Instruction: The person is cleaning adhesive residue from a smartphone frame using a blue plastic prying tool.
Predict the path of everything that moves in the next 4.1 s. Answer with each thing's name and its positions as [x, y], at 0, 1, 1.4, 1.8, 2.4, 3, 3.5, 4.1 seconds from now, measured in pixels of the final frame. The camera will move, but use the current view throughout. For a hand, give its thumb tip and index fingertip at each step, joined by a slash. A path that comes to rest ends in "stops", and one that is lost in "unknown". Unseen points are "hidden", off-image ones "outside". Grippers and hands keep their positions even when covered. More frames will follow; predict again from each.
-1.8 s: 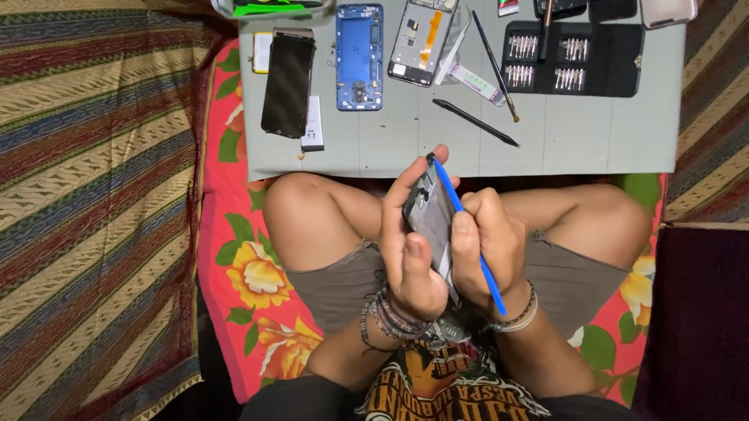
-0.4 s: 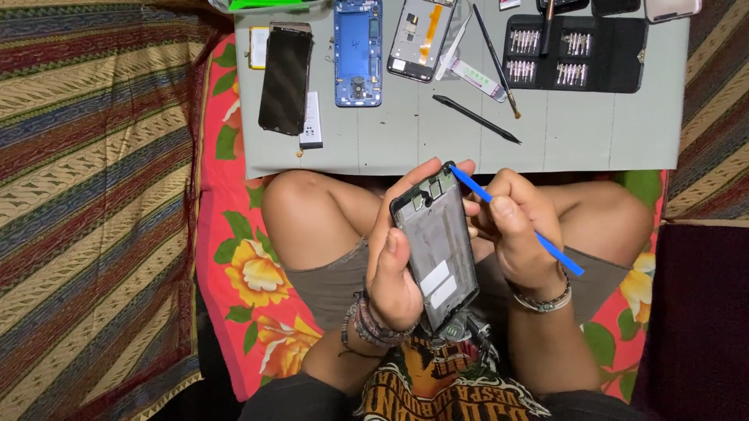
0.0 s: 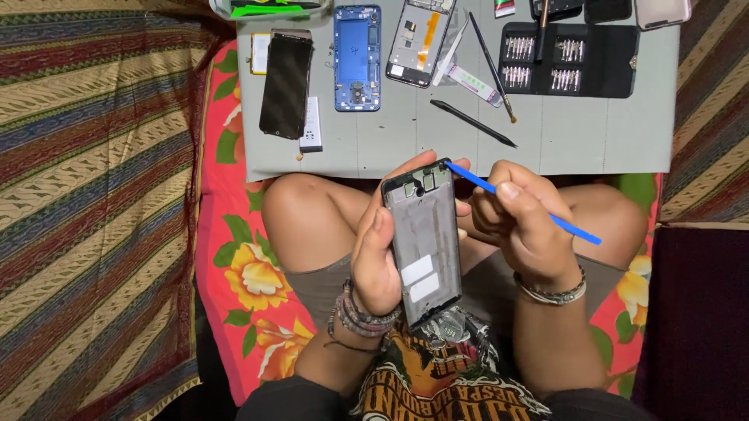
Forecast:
gray smartphone frame with white stickers: [423, 243] [395, 224] [401, 224] [396, 192] [382, 154] [381, 148] [376, 136] [399, 168]
blue plastic prying tool: [523, 203] [529, 209] [513, 206] [513, 198] [567, 161] [538, 94] [556, 133] [500, 134]
left hand: [388, 207]/[427, 154] [349, 171]/[400, 132] [360, 176]/[408, 131] [355, 144]/[400, 108] [321, 88]/[410, 49] [345, 105]/[388, 79] [327, 101]/[381, 69] [360, 127]/[418, 113]
right hand: [505, 189]/[501, 208] [536, 195]/[518, 218] [504, 193]/[495, 209] [503, 171]/[497, 131] [515, 145]/[483, 136] [521, 94]/[502, 117] [541, 126]/[503, 152] [452, 115]/[441, 106]

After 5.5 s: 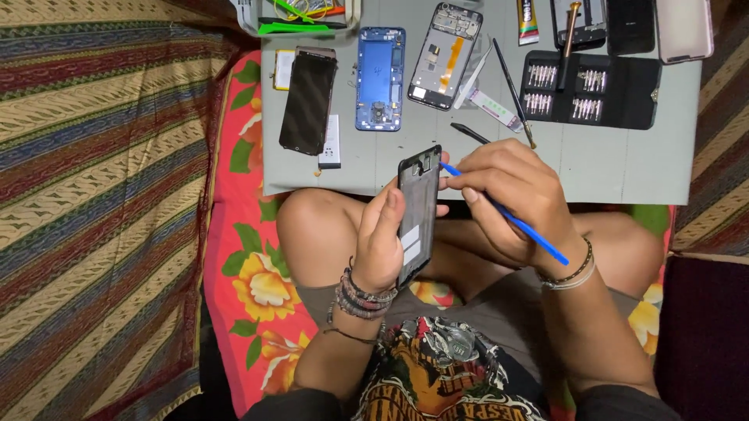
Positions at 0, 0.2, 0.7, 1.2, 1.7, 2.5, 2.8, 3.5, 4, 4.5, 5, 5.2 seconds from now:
gray smartphone frame with white stickers: [418, 215] [420, 215] [425, 215] [425, 211] [413, 200] [407, 177] [385, 174] [392, 189] [408, 198] [430, 201] [431, 191] [434, 187]
blue plastic prying tool: [506, 214] [500, 218] [502, 226] [484, 225] [462, 249] [492, 239] [487, 232] [468, 216] [464, 211] [462, 199] stops
left hand: [393, 182]/[435, 162] [394, 188]/[432, 170] [401, 186]/[440, 167] [408, 182]/[437, 161] [398, 167]/[415, 148] [343, 171]/[397, 97] [321, 192]/[369, 101] [341, 217]/[358, 137] [363, 220]/[369, 149] [403, 222]/[390, 158] [406, 205]/[393, 146] [409, 200]/[390, 142]
right hand: [467, 180]/[452, 186] [464, 176]/[446, 177] [465, 176]/[461, 181] [457, 183]/[456, 193] [435, 221]/[435, 224] [494, 250]/[497, 224] [488, 248]/[480, 219] [478, 238]/[462, 205] [474, 221]/[448, 202] [478, 214]/[449, 192] [472, 208]/[447, 183] [476, 209]/[454, 185]

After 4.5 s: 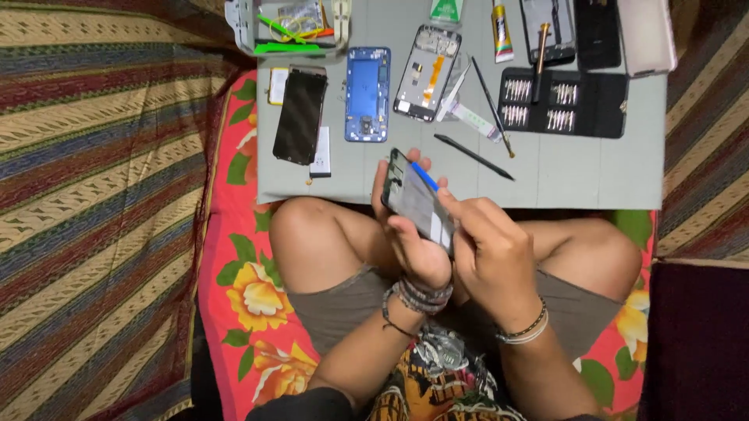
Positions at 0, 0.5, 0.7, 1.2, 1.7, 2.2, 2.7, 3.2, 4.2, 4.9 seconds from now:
gray smartphone frame with white stickers: [418, 203] [419, 194] [422, 190] [436, 191] [445, 207] [443, 226] [442, 239] [439, 245] [440, 234] [444, 236]
blue plastic prying tool: [449, 201] [449, 196] [453, 197] [456, 195] [516, 192] [619, 238] [542, 257] [521, 269] [524, 253] [523, 253]
left hand: [391, 223]/[380, 164] [395, 206]/[383, 153] [397, 202]/[380, 149] [422, 191]/[420, 137] [404, 186]/[432, 137] [390, 196]/[468, 174] [387, 209]/[463, 195] [392, 227]/[442, 205] [390, 214]/[436, 185] [396, 214]/[439, 190]
right hand: [465, 215]/[436, 195] [459, 209]/[434, 186] [464, 211]/[442, 188] [468, 211]/[451, 185] [518, 198]/[529, 164] [645, 238]/[536, 221] [508, 224]/[512, 201] [484, 216]/[491, 217] [488, 205]/[489, 200] [492, 206]/[491, 203]

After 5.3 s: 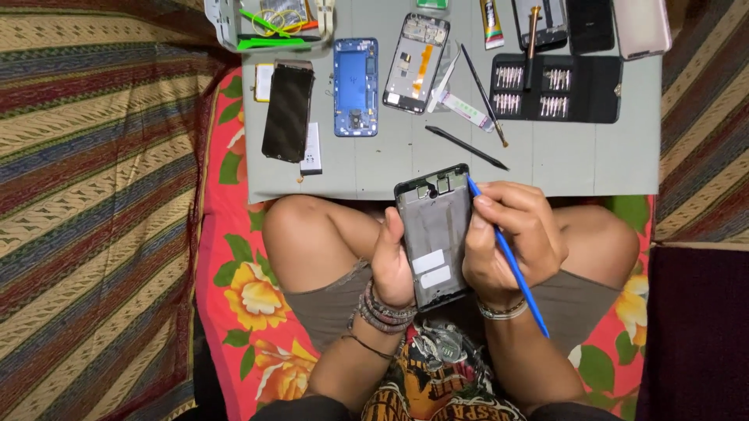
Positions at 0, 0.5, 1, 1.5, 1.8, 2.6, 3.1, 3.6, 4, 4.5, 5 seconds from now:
left hand: [392, 214]/[435, 191] [391, 214]/[436, 195] [378, 213]/[426, 190] [386, 217]/[429, 188] [389, 220]/[429, 191] [386, 237]/[425, 201] [387, 232]/[424, 199] [380, 232]/[417, 203] [379, 234]/[414, 200] [383, 238]/[415, 203] [380, 229]/[415, 197]

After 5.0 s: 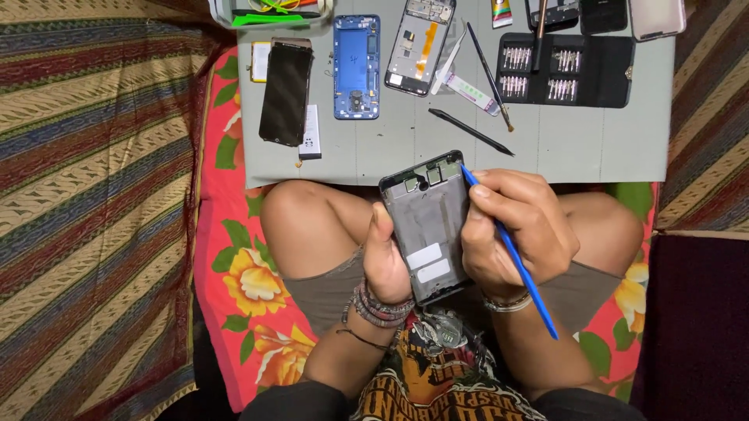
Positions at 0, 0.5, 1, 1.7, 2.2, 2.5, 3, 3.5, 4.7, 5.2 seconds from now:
gray smartphone frame with white stickers: [428, 227] [427, 226] [430, 228] [424, 228] [423, 226] [422, 223] [398, 196] [380, 179] [374, 182] [380, 188]
blue plastic prying tool: [509, 248] [510, 250] [510, 247] [551, 255] [527, 261] [520, 259] [523, 265] [534, 270] [505, 273] [505, 267]
left hand: [381, 214]/[418, 181] [380, 213]/[419, 180] [381, 219]/[421, 183] [366, 191]/[452, 173] [366, 204]/[443, 171] [367, 205]/[442, 165] [336, 187]/[393, 134] [312, 177]/[357, 116] [306, 185]/[344, 123] [316, 189]/[356, 129]
right hand: [475, 190]/[472, 194] [472, 196]/[469, 194] [474, 192]/[471, 194] [503, 216]/[508, 205] [478, 213]/[479, 204] [468, 217]/[470, 211] [466, 233]/[469, 224] [481, 238]/[481, 231] [462, 232]/[463, 228] [459, 229]/[458, 222]

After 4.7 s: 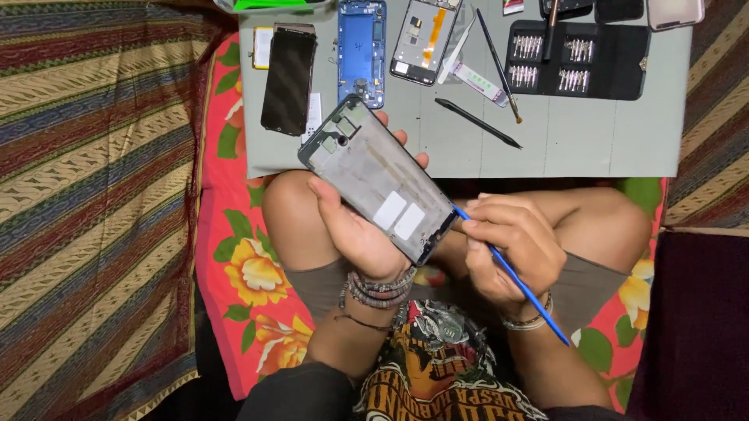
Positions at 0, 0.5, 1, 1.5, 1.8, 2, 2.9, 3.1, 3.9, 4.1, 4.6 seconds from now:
gray smartphone frame with white stickers: [379, 180] [386, 186] [391, 189] [394, 190] [395, 193] [414, 204] [431, 218] [429, 214] [456, 230] [454, 232] [454, 237]
blue plastic prying tool: [511, 275] [511, 269] [515, 263] [513, 257] [522, 268] [513, 258] [525, 256] [528, 259] [564, 242] [564, 243] [552, 251]
left hand: [310, 181]/[350, 120] [321, 186]/[362, 126] [328, 185]/[375, 129] [333, 192]/[385, 132] [331, 196]/[384, 135] [363, 206]/[408, 148] [385, 215]/[422, 167] [385, 211]/[421, 161] [409, 201]/[455, 182] [407, 196]/[462, 181] [413, 210]/[450, 181]
right hand: [468, 233]/[469, 228] [465, 229]/[464, 223] [465, 224]/[465, 218] [466, 215]/[468, 210] [471, 224]/[472, 223] [467, 210]/[470, 209] [474, 209]/[472, 211] [474, 214]/[472, 213] [518, 195]/[514, 185] [518, 199]/[518, 184] [508, 202]/[510, 194]

